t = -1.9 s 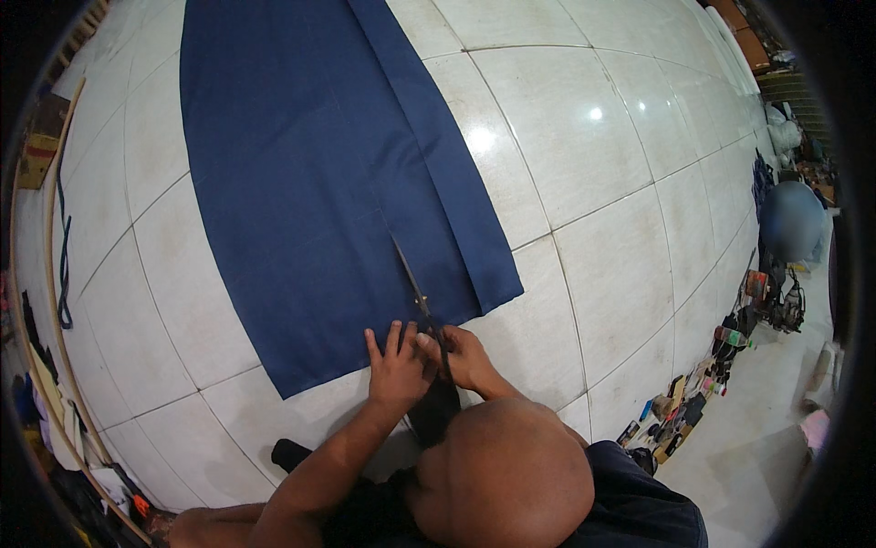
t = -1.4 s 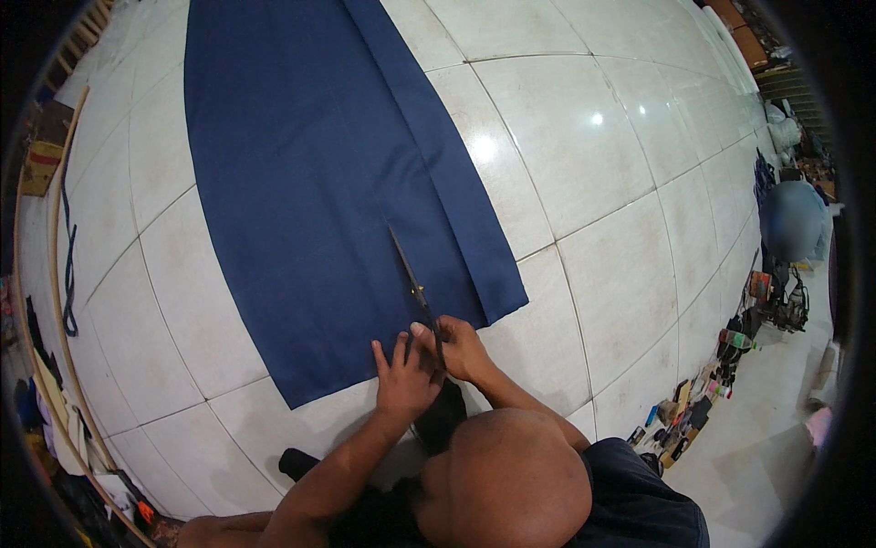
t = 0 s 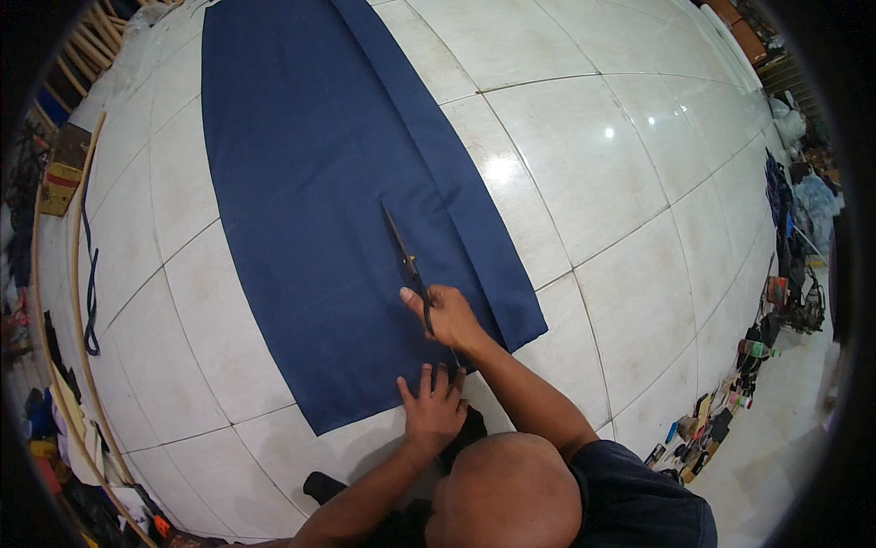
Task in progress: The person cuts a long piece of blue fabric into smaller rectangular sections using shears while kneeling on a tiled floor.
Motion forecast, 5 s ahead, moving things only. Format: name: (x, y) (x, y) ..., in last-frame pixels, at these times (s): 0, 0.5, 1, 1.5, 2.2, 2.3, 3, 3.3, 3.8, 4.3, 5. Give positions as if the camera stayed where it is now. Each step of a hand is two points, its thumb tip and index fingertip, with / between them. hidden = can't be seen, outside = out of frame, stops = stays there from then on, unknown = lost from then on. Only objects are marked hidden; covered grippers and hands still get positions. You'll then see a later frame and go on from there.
large black shears: (409, 263) (400, 240) (387, 215) (373, 186) (356, 143) (353, 137) (339, 108) (332, 99) (328, 85) (331, 78) (330, 87)
left hand: (464, 405)/(458, 371) (465, 405)/(459, 373) (465, 405)/(461, 375) (468, 415)/(463, 383) (469, 416)/(466, 386) (469, 417)/(466, 387) (477, 420)/(464, 386) (486, 418)/(469, 376) (488, 418)/(468, 372) (470, 392)/(454, 355) (367, 173)/(334, 150)
right hand: (402, 292)/(423, 318) (392, 265)/(414, 293) (380, 240)/(400, 270) (365, 207)/(386, 238) (344, 161)/(367, 191) (342, 156)/(364, 187) (325, 123)/(346, 149) (321, 113)/(340, 138) (316, 96)/(333, 122) (319, 86)/(334, 112) (320, 100)/(338, 123)

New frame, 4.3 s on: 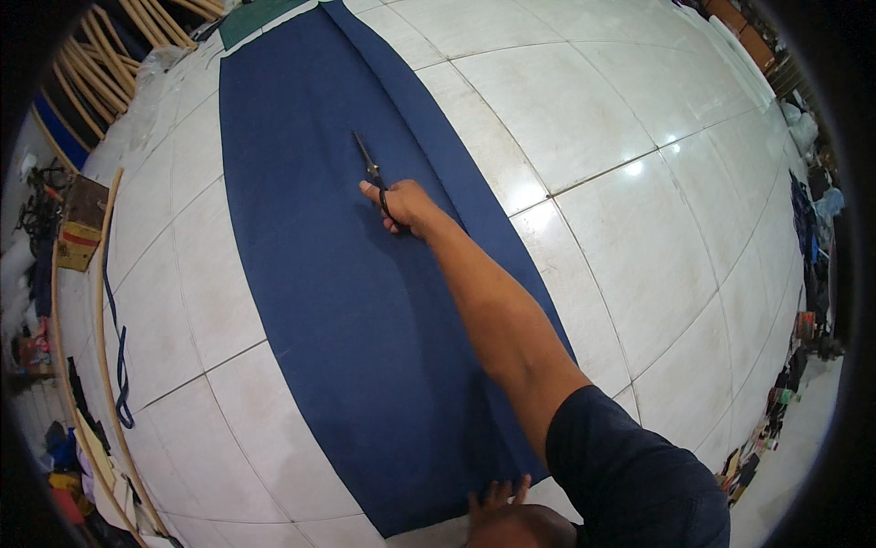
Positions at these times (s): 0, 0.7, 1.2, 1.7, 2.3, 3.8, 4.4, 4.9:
large black shears: (374, 170) (372, 181) (372, 186) (363, 164) (349, 139) (339, 114) (331, 99) (324, 84)
left hand: (531, 503)/(516, 471) (425, 290)/(385, 261) (433, 305)/(391, 284) (432, 300)/(392, 282) (434, 305)/(395, 286) (318, 133)/(292, 127) (319, 136)/(293, 130) (320, 140)/(295, 133)
right hand: (360, 182)/(380, 211) (364, 201)/(387, 227) (364, 209)/(387, 232) (353, 184)/(376, 210) (339, 152)/(362, 184) (330, 130)/(349, 149) (320, 109)/(338, 134) (314, 95)/(333, 114)

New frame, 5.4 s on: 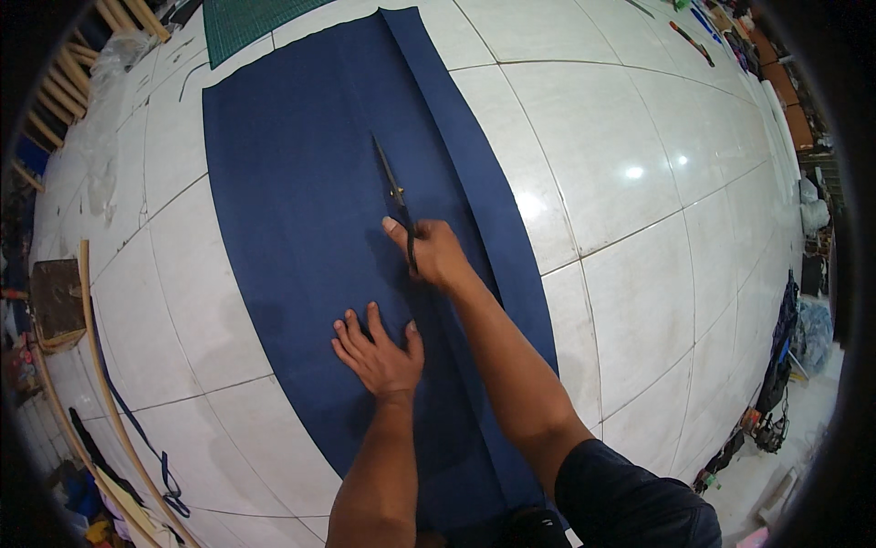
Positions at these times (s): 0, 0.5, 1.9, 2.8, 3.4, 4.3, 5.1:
large black shears: (398, 195) (386, 161) (350, 84) (384, 87) (546, 411) (615, 512) hidden
narrow blue fabric strip: hidden hidden (437, 177) (437, 177) (437, 177) (597, 504) (277, 509)
right hand: (388, 224)/(412, 252) (372, 184)/(395, 216) (337, 99)/(358, 125) (373, 128)/(391, 146) (519, 429)/(562, 410) (584, 523)/(596, 515) outside

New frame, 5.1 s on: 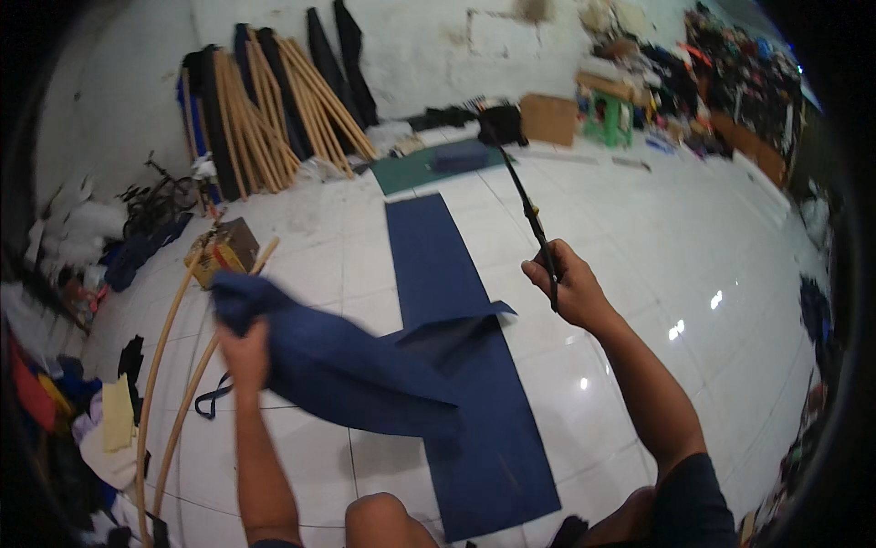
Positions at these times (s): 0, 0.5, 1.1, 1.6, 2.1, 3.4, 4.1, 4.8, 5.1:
large black shears: (530, 211) (568, 334) (538, 356) (461, 381) (474, 422) (651, 403) (618, 368) (468, 474) (467, 502)
long blue fabric panel: (461, 359) (461, 359) (461, 359) (461, 359) (461, 359) (610, 375) (572, 371) (519, 394) (519, 394)
narrow blue fabric strip: (342, 370) (267, 526) (359, 529) hidden hidden hidden hidden hidden hidden
left hand: (258, 321)/(231, 302) (258, 500)/(240, 484) (343, 535)/(313, 517) unknown
right hand: (524, 270)/(540, 270) (567, 359)/(585, 357) (553, 369)/(560, 360) (496, 385)/(495, 375) (492, 449)/(504, 431) (644, 422)/(662, 417) (616, 390)/(629, 389) (454, 491)/(453, 504) (453, 520)/(457, 533)

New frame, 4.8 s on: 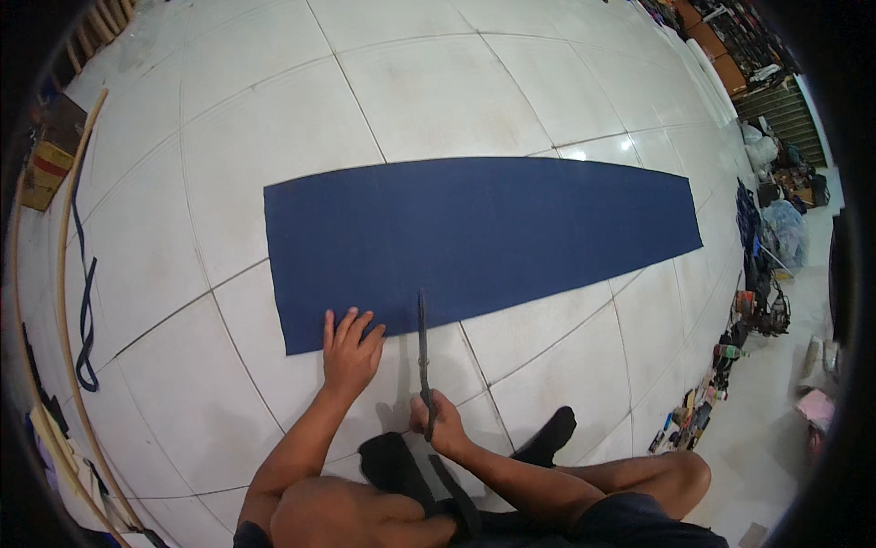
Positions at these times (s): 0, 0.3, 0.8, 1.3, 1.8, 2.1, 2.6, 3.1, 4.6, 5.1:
large black shears: (423, 363) (427, 397) (418, 382) (412, 378) (413, 379) (413, 378) (409, 356) (404, 326) (386, 229) (420, 241)
small blue fabric rectangle: hidden hidden hidden hidden hidden hidden hidden hidden (323, 251) (279, 250)
left hand: (379, 341)/(377, 326) (386, 332)/(387, 326) (393, 332)/(394, 327) (395, 332)/(395, 327) (392, 332)/(393, 329) (393, 332)/(395, 328) (392, 333)/(394, 328) (392, 335)/(393, 330) (392, 338)/(392, 333) (344, 326)/(335, 317)
right hand: (413, 396)/(415, 409) (421, 431)/(426, 438) (412, 415)/(421, 429) (405, 413)/(416, 428) (404, 411)/(417, 424) (404, 410)/(417, 425) (399, 390)/(413, 407) (394, 357)/(409, 379) (373, 249)/(387, 280) (414, 285)/(440, 285)

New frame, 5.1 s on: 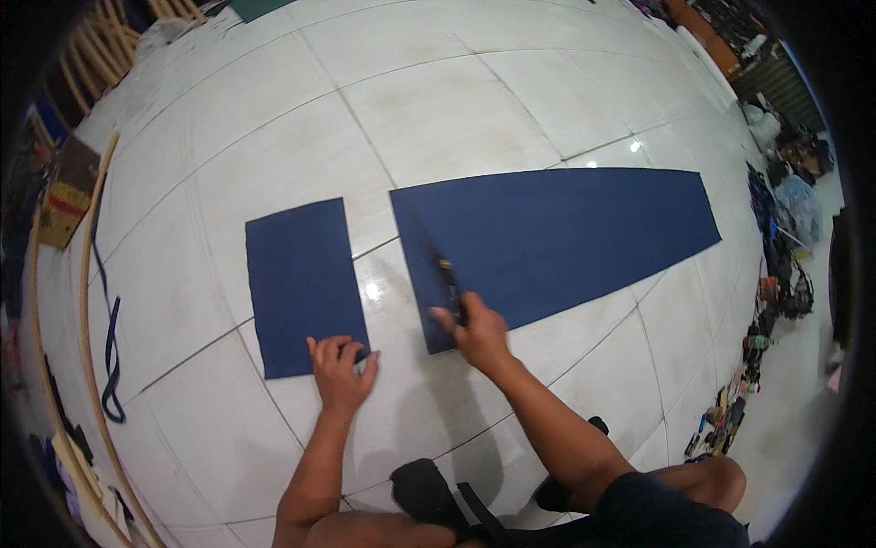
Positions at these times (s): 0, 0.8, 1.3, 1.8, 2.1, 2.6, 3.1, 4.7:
large black shears: (443, 267) (486, 367) (472, 429) (454, 397) (452, 397) (451, 395) (451, 380) (438, 287)
long blue fabric panel: (550, 242) (521, 256) stops
small blue fabric rectangle: (304, 285) (257, 290) stops
left hand: (374, 356)/(364, 347) (394, 341)/(373, 325) (435, 356)/(431, 333) (435, 349)/(436, 340) stops
right hand: (441, 311)/(466, 310) (475, 408)/(484, 407) (467, 461)/(469, 468) (448, 433)/(454, 445) (446, 431)/(451, 443) (443, 429)/(452, 444) (442, 415)/(455, 429) (427, 308)/(435, 337)

